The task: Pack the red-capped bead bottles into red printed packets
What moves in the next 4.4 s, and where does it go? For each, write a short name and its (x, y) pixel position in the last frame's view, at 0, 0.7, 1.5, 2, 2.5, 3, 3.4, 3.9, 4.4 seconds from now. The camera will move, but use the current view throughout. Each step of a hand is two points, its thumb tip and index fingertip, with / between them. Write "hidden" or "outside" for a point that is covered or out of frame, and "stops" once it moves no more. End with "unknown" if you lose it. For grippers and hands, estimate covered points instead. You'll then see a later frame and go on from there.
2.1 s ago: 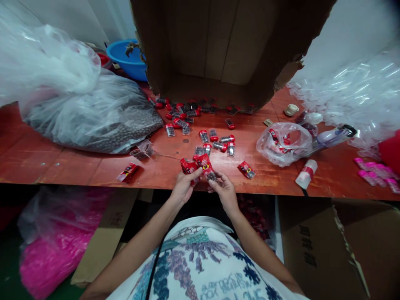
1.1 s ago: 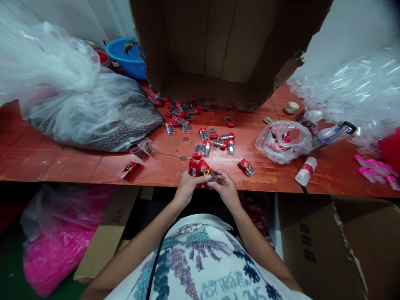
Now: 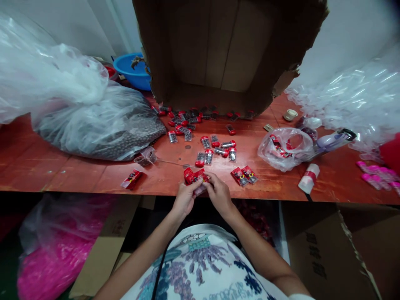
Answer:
bunch of red printed packets: (194, 178) (175, 182) (181, 182) (183, 181) (179, 176) (182, 174) (183, 173) (187, 173) (190, 175)
red-capped bead bottle: (200, 159) (195, 166) (210, 177) (202, 181) (199, 179) (199, 179) (201, 180) (205, 179) (207, 183)
red-capped bead bottle: (208, 157) (208, 157) (212, 169) stops
left hand: (204, 180)/(201, 177) (181, 175)/(178, 175) (186, 176)/(183, 174) (191, 176)/(188, 175) (196, 180)/(190, 175) (199, 180)/(194, 176) (199, 180)/(194, 175) (203, 181)/(198, 176) (205, 183)/(201, 178)
right hand: (205, 184)/(202, 173) (196, 172)/(192, 165) (210, 181)/(211, 166) (209, 176)/(215, 173) (206, 181)/(209, 178) (205, 184)/(207, 182) (205, 186)/(206, 183) (207, 185)/(208, 181) (205, 191)/(206, 176)

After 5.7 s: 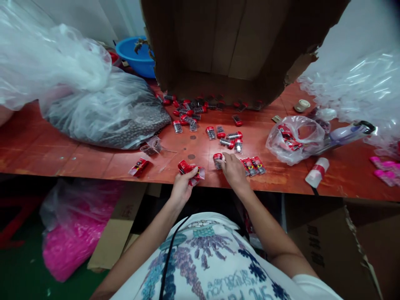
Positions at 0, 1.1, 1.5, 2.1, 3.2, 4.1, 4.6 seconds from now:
red-capped bead bottle: (218, 160) (209, 176) (211, 176) (214, 176) (214, 174) (213, 175) (211, 177)
left hand: (199, 169)/(195, 166) (199, 166)/(194, 164) (201, 168)/(197, 164) (208, 175)/(202, 168) (204, 171)/(201, 167) (208, 176)/(203, 170) (207, 178)/(201, 170)
right hand: (217, 162)/(217, 155) (209, 181)/(207, 170) (212, 183)/(210, 171) (213, 180)/(216, 171) (216, 177)/(217, 172) (214, 179)/(215, 171) (211, 182)/(210, 174)

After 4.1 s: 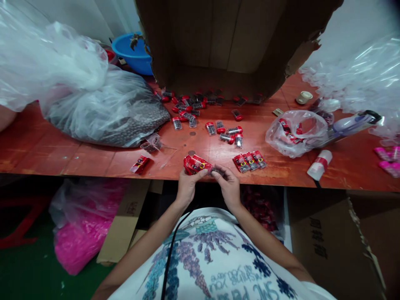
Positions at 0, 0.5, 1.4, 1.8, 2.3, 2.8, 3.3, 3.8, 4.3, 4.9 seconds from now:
bunch of red printed packets: (191, 164) (190, 165) (200, 163) (203, 165) (202, 162) (195, 160) (191, 158) (190, 157) (195, 159) (198, 160)
red-capped bead bottle: (212, 170) (211, 172) (213, 168) (232, 164) stops
red-capped bead bottle: (239, 141) (239, 141) (239, 141) (239, 141) (239, 141) (239, 139) (214, 163) (213, 168) (217, 170) (218, 170)
left hand: (207, 171)/(203, 165) (207, 173)/(200, 165) (215, 172)/(211, 167) (210, 162)/(209, 158) (213, 164)/(208, 158) (203, 159)/(198, 155) (201, 157)/(197, 155) (203, 158)/(198, 154) (209, 165)/(203, 155) (212, 170)/(205, 161)
right hand: (215, 174)/(215, 166) (211, 177)/(210, 169) (214, 178)/(213, 164) (233, 171)/(234, 161) (217, 165)/(212, 157) (238, 141)/(242, 137) (213, 170)/(211, 155) (216, 176)/(211, 160) (215, 177)/(212, 163) (213, 177)/(213, 164)

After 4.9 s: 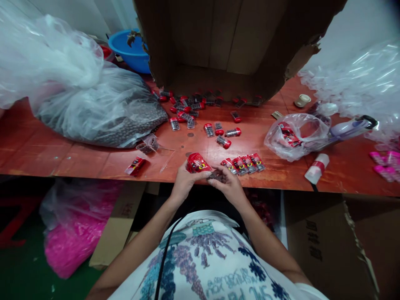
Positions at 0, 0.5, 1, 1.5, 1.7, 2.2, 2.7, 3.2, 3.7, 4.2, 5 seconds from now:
bunch of red printed packets: (196, 163) (196, 166) (195, 163) (198, 165) (200, 165) (198, 167) (188, 166) (179, 168) (180, 167) (182, 163) (185, 163)
red-capped bead bottle: (216, 174) (216, 175) (214, 176) (221, 167) (242, 164) (238, 166) stops
red-capped bead bottle: (224, 142) (224, 142) (224, 142) (224, 142) (224, 142) (224, 142) (224, 142) (206, 151) (199, 168) (202, 172) (206, 171)
left hand: (210, 174)/(203, 164) (211, 175)/(205, 165) (211, 172)/(205, 167) (207, 167)/(208, 165) (207, 167)/(207, 163) (208, 169)/(204, 164) (197, 165)/(192, 162) (187, 161)/(184, 161) (189, 161)/(185, 160) (194, 165)/(189, 161) (199, 168)/(192, 162)
right hand: (211, 181)/(211, 168) (213, 181)/(214, 168) (213, 185)/(214, 168) (227, 174)/(227, 164) (240, 168)/(242, 159) (213, 169)/(207, 161) (213, 153)/(210, 149) (205, 157)/(205, 154) (202, 175)/(196, 163) (204, 179)/(201, 167) (207, 176)/(206, 165)

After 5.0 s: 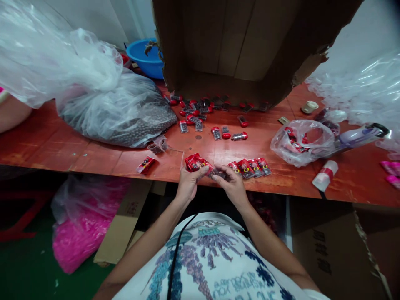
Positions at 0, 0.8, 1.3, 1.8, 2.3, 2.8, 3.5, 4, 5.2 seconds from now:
small clear plastic container: hidden hidden hidden hidden (159, 143) (159, 143) (161, 143) (163, 144) (180, 132)
left hand: (208, 168)/(201, 162) (213, 172)/(207, 166) (205, 167)/(202, 163) (210, 163)/(207, 159) (205, 160)/(200, 157) (195, 166)/(193, 162) (196, 169)/(194, 166) stops
right hand: (215, 177)/(214, 166) (216, 183)/(215, 168) (222, 176)/(222, 165) (216, 165)/(209, 157) (228, 143)/(225, 143) (223, 140)/(222, 140) (157, 138)/(159, 139) (156, 139)/(156, 139) (180, 136)/(179, 137)

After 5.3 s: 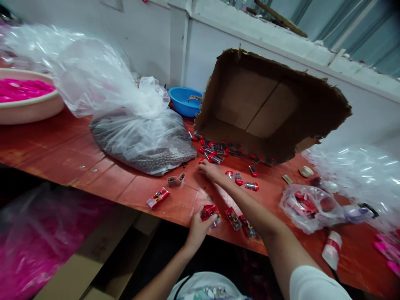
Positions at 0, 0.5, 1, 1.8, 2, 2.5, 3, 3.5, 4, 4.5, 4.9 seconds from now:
bunch of red printed packets: (211, 213) (210, 214) (210, 214) (210, 212) (208, 211) (206, 208) (202, 205) (204, 202) (210, 200) (217, 201) (221, 203)
red-capped bead bottle: (229, 175) (229, 175) (229, 175) (229, 175) (229, 175) (229, 175) (223, 176) (217, 203) (219, 210) (223, 212) (229, 215)
small clear plastic container: (201, 167) (195, 171) (194, 170) (189, 167) stops
left hand: (217, 215)/(214, 210) (217, 217)/(214, 211) (216, 217)/(214, 211) (216, 214)/(213, 209) (214, 211)/(210, 206) (214, 206)/(210, 201) (205, 196)/(205, 196) (209, 194)/(206, 193) (221, 203)/(214, 199) (230, 210)/(222, 204) (235, 215)/(228, 206)
right hand: (200, 171)/(199, 171) (195, 168)/(192, 168) (193, 169)/(190, 168) (191, 167)/(187, 165) (201, 168)/(198, 160) (217, 208)/(214, 199) (229, 183)/(228, 178) (225, 217)/(225, 201) (229, 221)/(228, 207) (232, 225)/(234, 211) (237, 226)/(240, 212)

